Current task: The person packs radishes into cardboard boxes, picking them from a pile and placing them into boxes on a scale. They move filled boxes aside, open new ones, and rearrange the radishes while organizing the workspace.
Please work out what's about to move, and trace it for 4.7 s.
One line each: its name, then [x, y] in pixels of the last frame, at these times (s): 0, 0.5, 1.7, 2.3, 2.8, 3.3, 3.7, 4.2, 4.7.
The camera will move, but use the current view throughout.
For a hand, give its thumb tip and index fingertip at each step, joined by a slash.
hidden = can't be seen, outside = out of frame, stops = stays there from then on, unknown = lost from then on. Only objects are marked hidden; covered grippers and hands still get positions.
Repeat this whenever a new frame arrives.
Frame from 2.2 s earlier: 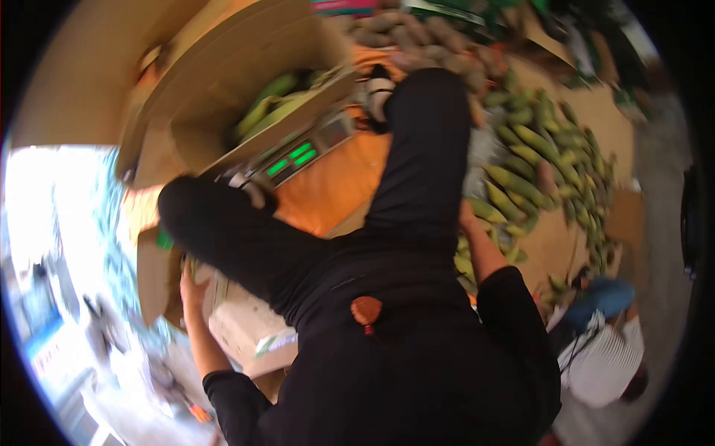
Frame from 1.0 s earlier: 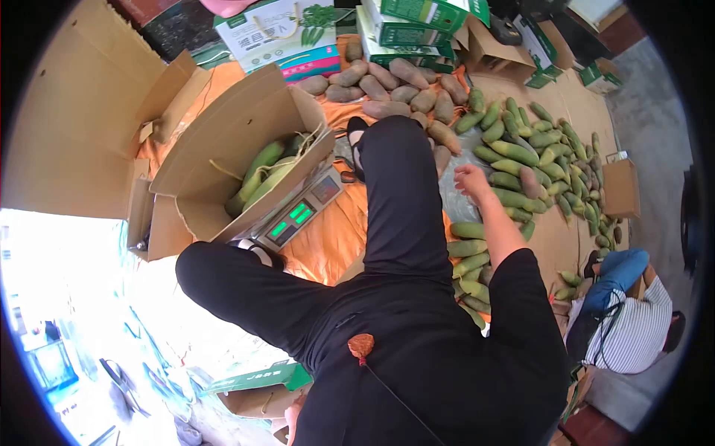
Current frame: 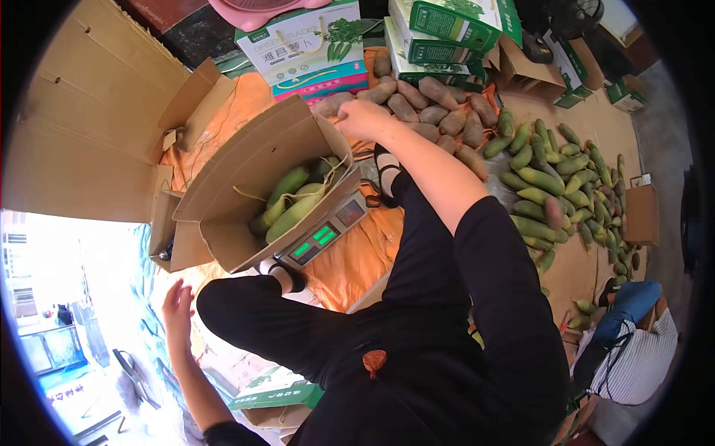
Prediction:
cardboard radish gift box: [274, 190] [264, 189] [197, 345] [264, 351] stops
cardboard radish gift box: [452, 20] [452, 20] [452, 20] [452, 20] [452, 20] [452, 20] [452, 20] [461, 8] [464, 28]
left hand: [187, 290]/[184, 283] [226, 241]/[221, 243] [189, 381]/[189, 381] [201, 353]/[198, 351] [211, 300]/[208, 294] [256, 277]/[258, 278] [253, 271]/[254, 271] [240, 274]/[241, 279] [241, 276]/[243, 281]
right hand: [333, 129]/[341, 122] [335, 140]/[343, 132] [217, 310]/[218, 307] [201, 312]/[203, 306] [364, 121]/[365, 120] [455, 168]/[454, 170] [478, 90]/[478, 90] [488, 25]/[504, 36] [498, 42]/[499, 40]

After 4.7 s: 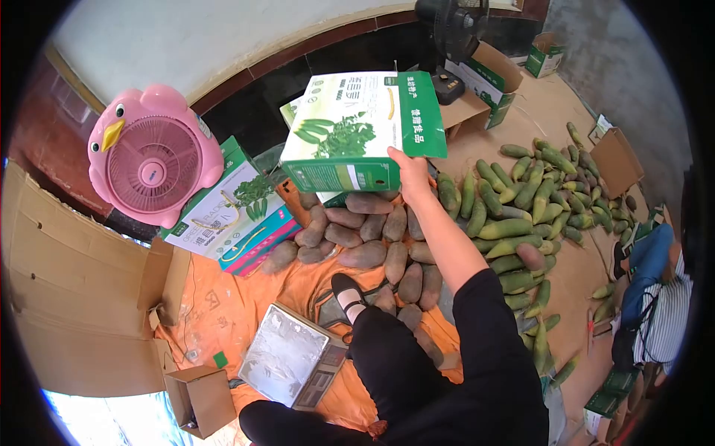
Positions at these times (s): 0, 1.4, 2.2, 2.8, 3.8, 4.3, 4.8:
cardboard radish gift box: [357, 132] [422, 213] [234, 372] [253, 378] [249, 374] stops
left hand: [262, 440]/[266, 440] [239, 434]/[237, 429] outside/[227, 423] [275, 422]/[262, 400] [284, 417]/[280, 408] stops
right hand: [391, 148]/[393, 140] [471, 308]/[470, 307] [294, 393]/[298, 393] [306, 363]/[302, 362] [458, 362]/[454, 359] [465, 358]/[463, 354] [471, 352]/[468, 347]

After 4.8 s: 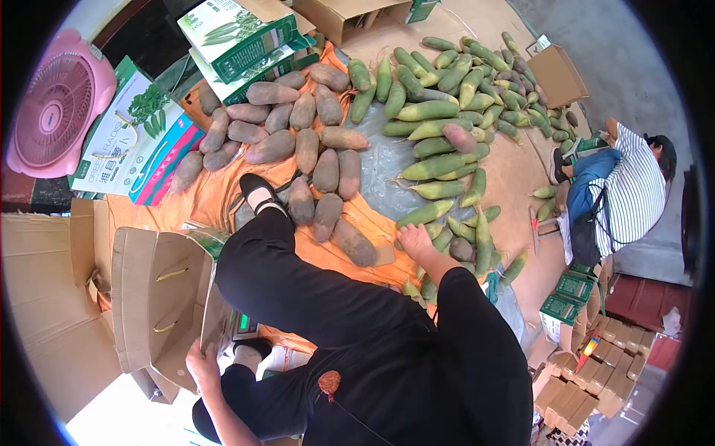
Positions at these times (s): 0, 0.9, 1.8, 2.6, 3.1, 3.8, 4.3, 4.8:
cardboard radish gift box: [171, 303] [170, 314] [168, 316] [174, 306] [170, 303] [169, 310] [168, 318] [170, 308]
green radish: [426, 233] [303, 127] hidden [205, 268] stops
green radish: [425, 213] [425, 213] [425, 213] [425, 213] [426, 214] [324, 142] [165, 267] [222, 266]
right hand: [407, 242]/[402, 237] [299, 141]/[311, 102] [181, 286]/[176, 275] [393, 197]/[389, 190] [397, 217]/[394, 214] [325, 154]/[321, 121] [143, 288]/[124, 264] [173, 265]/[163, 251]

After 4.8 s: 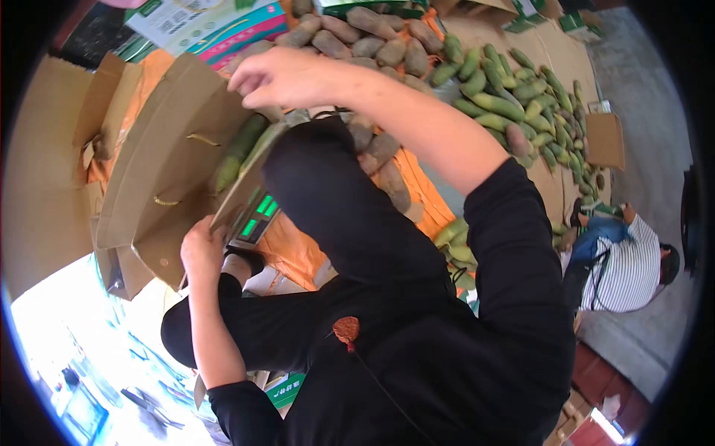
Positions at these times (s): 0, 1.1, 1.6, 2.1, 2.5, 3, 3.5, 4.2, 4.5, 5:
cardboard radish gift box: [192, 173] [192, 161] [187, 170] [187, 180] [180, 187] [177, 182] [180, 174] [198, 170] [203, 165] [202, 165]
green radish: [263, 147] [263, 147] [263, 147] [263, 147] [263, 147] [251, 172] [250, 180] hidden hidden hidden
green radish: hidden [450, 252] [471, 237] [439, 87] [211, 136] [227, 206] stops
right hand: [253, 105]/[241, 89] [453, 255]/[451, 249] [468, 217]/[469, 217] [498, 78]/[483, 69] [172, 104]/[168, 113] [267, 162]/[262, 150] [274, 158]/[260, 154] [418, 121]/[412, 105] [450, 217]/[448, 210] [441, 239]/[440, 235]

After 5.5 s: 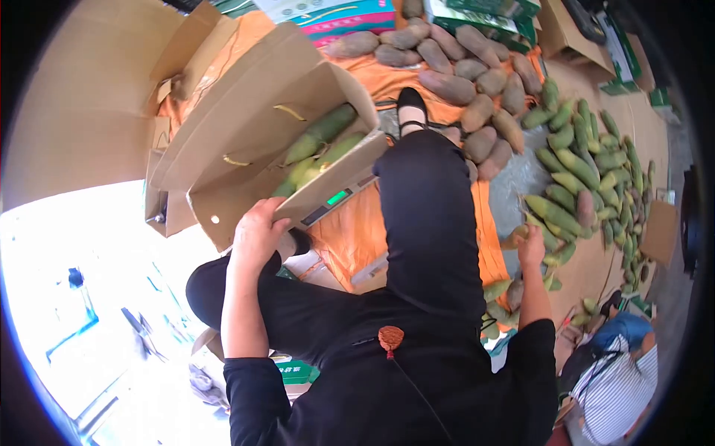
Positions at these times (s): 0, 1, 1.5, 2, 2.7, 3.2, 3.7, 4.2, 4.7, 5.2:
cardboard radish gift box: [266, 143] [254, 153] [275, 148] [275, 144] [270, 140] [270, 144] [266, 145] [262, 147] [262, 152] [276, 144]
green radish: [518, 236] [270, 148] [282, 165] [282, 165] [282, 165] [282, 165] [282, 165] [282, 165] [282, 165] hidden
green radish: [497, 295] [497, 295] [497, 295] [497, 295] [495, 288] [489, 274] [486, 224] [444, 62] [309, 141] [313, 149]
left hand: [286, 221]/[283, 201] [267, 227]/[268, 219] [274, 223]/[272, 206] [277, 219]/[273, 208] [271, 219]/[269, 207] [272, 220]/[273, 210] [271, 223]/[270, 218] [267, 225]/[270, 218] [271, 225]/[272, 212] [278, 223]/[277, 207]
right hand: [520, 238]/[527, 224] [264, 137]/[277, 113] [487, 151]/[487, 139] [490, 286]/[495, 285] [492, 282]/[490, 289] [479, 280]/[484, 280] [486, 256]/[493, 249] [430, 101]/[438, 43] [302, 130]/[289, 96] [493, 209]/[498, 198]

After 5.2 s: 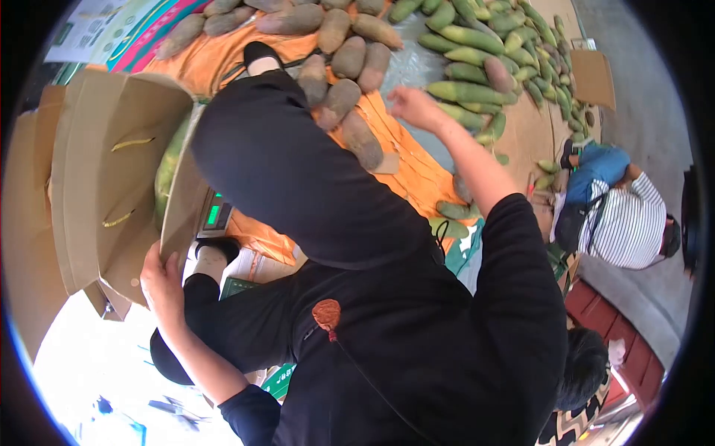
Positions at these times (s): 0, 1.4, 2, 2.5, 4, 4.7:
cardboard radish gift box: [128, 184] [124, 184] [119, 203] [114, 204] [128, 181] [135, 170]
green radish: [456, 210] [425, 187] [180, 16] [110, 224] [147, 195] [147, 195]
left hand: [171, 256]/[163, 241] [177, 250]/[163, 236] [159, 284]/[155, 281] [160, 284]/[155, 279] [167, 260]/[157, 243] [167, 251]/[155, 237]
right hand: [388, 114]/[390, 101] [423, 187]/[427, 178] outside [101, 211]/[112, 198] [408, 124]/[408, 118] [423, 114]/[424, 111]

